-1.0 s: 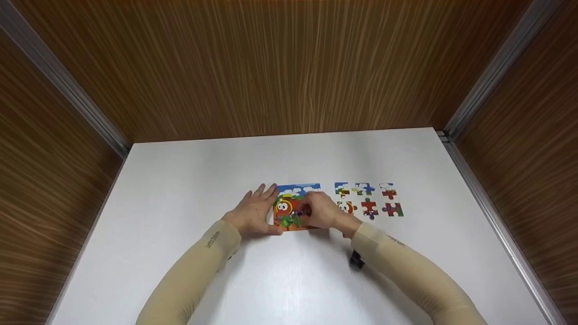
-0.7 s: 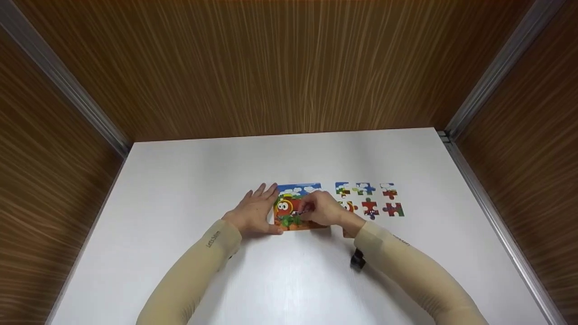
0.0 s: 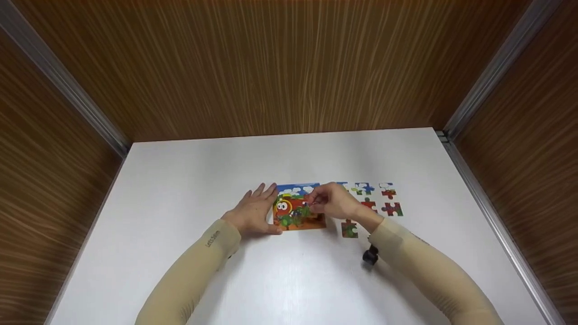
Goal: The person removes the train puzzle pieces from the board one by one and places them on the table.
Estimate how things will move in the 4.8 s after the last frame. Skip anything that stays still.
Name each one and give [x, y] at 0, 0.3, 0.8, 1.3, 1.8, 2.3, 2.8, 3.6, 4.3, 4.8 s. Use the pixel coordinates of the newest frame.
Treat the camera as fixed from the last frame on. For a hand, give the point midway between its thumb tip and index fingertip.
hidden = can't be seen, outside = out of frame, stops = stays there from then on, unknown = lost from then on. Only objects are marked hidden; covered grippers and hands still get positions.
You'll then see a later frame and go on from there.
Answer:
green and orange puzzle piece with side tabs: [305, 211] [319, 211] [339, 210] [354, 216] [368, 224] [374, 231] stops
right hand: [314, 206] [328, 205] [348, 206] [362, 211] [374, 217] [378, 223] [381, 224] [380, 225] [369, 211] [349, 206]

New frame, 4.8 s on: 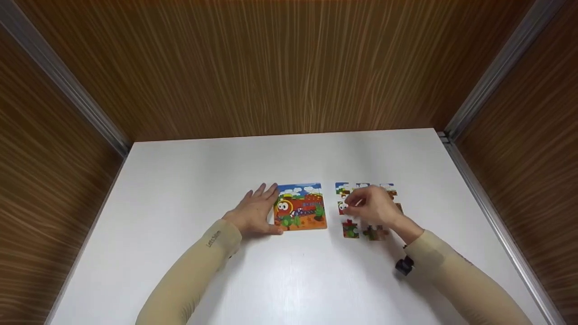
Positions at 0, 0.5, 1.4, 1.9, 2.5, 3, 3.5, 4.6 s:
orange corner puzzle piece: [318, 220] [318, 220] [316, 221] [315, 220] [321, 215] [342, 216] [369, 216] [402, 232]
right hand: [350, 206] [328, 209] [317, 213] [318, 214] [323, 208] [346, 206] [374, 205] [406, 221]

